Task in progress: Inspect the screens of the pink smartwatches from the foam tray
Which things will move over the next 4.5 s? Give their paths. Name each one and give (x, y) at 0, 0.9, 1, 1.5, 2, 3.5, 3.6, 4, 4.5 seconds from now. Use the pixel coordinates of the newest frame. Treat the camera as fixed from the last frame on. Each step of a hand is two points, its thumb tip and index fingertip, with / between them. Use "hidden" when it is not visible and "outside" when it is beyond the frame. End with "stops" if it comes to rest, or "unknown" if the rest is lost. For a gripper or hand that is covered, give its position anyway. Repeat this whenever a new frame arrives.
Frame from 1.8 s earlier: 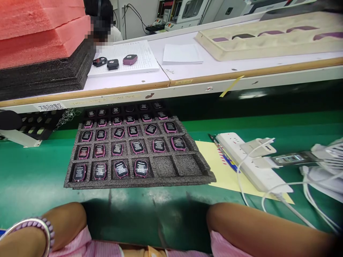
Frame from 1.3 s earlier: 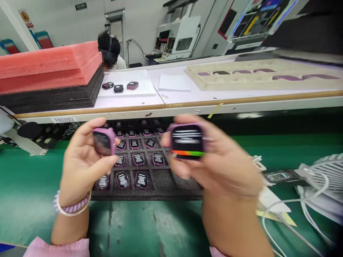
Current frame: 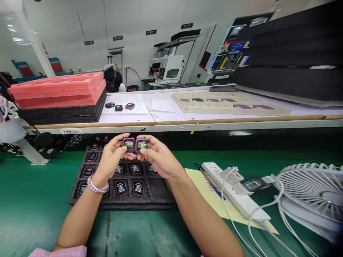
pink smartwatch: (129, 145) (125, 94) (125, 92) (123, 94) (125, 139) hidden hidden hidden hidden
pink smartwatch: (142, 145) (145, 94) (144, 91) (143, 94) (141, 140) hidden hidden hidden (138, 141)
left hand: (129, 146)/(129, 134) (131, 106)/(127, 82) (131, 103)/(126, 78) (134, 103)/(124, 83) (134, 143)/(127, 128) unknown
right hand: (139, 150)/(137, 138) (148, 81)/(144, 83) (147, 87)/(142, 80) (143, 106)/(140, 85) (142, 144)/(137, 130) unknown

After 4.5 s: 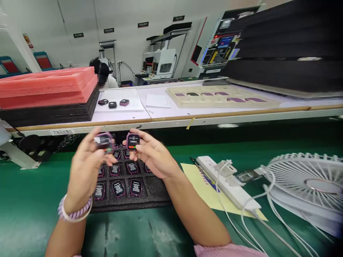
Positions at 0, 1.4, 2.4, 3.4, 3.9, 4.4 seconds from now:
right hand: (135, 146)/(131, 131) (134, 142)/(131, 139) (132, 150)/(132, 136) stops

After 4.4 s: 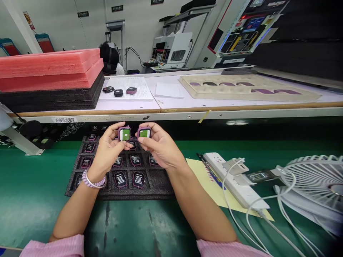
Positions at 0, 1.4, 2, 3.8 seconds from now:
pink smartwatch: (124, 133) (123, 132) (120, 134) (160, 181)
pink smartwatch: (144, 133) (140, 131) (139, 130) outside
left hand: (129, 140)/(125, 124) (128, 139)/(121, 121) (127, 137)/(122, 123) (70, 178)/(70, 166)
right hand: (138, 138)/(140, 127) (139, 142)/(138, 122) (144, 133)/(140, 121) (172, 153)/(172, 149)

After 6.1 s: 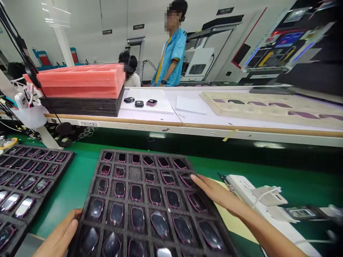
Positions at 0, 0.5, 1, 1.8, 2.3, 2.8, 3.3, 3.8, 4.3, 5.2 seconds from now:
pink smartwatch: (108, 156) (108, 159) (127, 140) (135, 154) (136, 154) (136, 155) (136, 155) (136, 155) (136, 155) (139, 154)
pink smartwatch: (122, 158) (122, 160) (139, 150) (148, 154) (149, 155) (149, 156) (149, 156) (149, 156) (149, 156) (152, 153)
left hand: (74, 216)/(83, 210) (112, 159)/(108, 157) (131, 141)/(128, 142) (139, 157)/(136, 146) (140, 158)/(138, 148) (140, 157)/(138, 148) (140, 158)/(138, 148) (141, 157)/(138, 148) (141, 158)/(138, 148) (141, 151)/(139, 148)
right hand: (191, 173)/(186, 175) (121, 161)/(121, 158) (133, 151)/(134, 148) (152, 157)/(144, 148) (153, 159)/(144, 149) (153, 159)/(143, 150) (153, 159)/(144, 150) (154, 160)/(145, 150) (154, 160)/(145, 150) (152, 149)/(147, 146)

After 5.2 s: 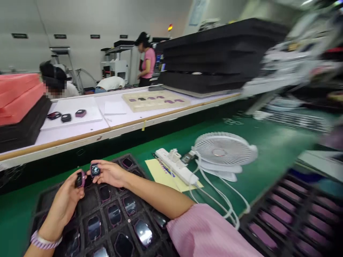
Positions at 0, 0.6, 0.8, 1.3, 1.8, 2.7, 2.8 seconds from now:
left hand: (80, 175)/(82, 170) (85, 175)/(81, 167) (84, 180)/(81, 171) stops
right hand: (94, 166)/(91, 163) (97, 173)/(93, 161) (96, 177)/(91, 164) (94, 175)/(91, 165) (95, 178)/(91, 166) (93, 174)/(92, 168) (92, 174)/(93, 168)

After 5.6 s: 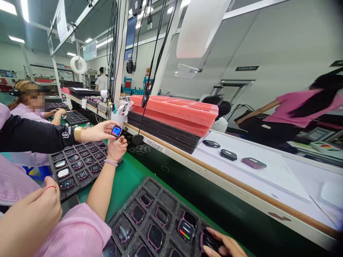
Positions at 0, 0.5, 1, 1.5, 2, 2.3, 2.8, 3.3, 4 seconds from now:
pink smartwatch: (116, 131) (119, 134) (143, 140) (140, 136) (137, 137) (136, 136) (131, 133) (140, 134) (125, 127)
left hand: (119, 132)/(127, 139) (111, 130)/(127, 135) (139, 135)/(150, 139) (131, 131)/(148, 136) (131, 132)/(146, 137) (130, 131)/(144, 135) (126, 126)/(139, 133) (144, 138)/(140, 127) (119, 123)/(127, 127)

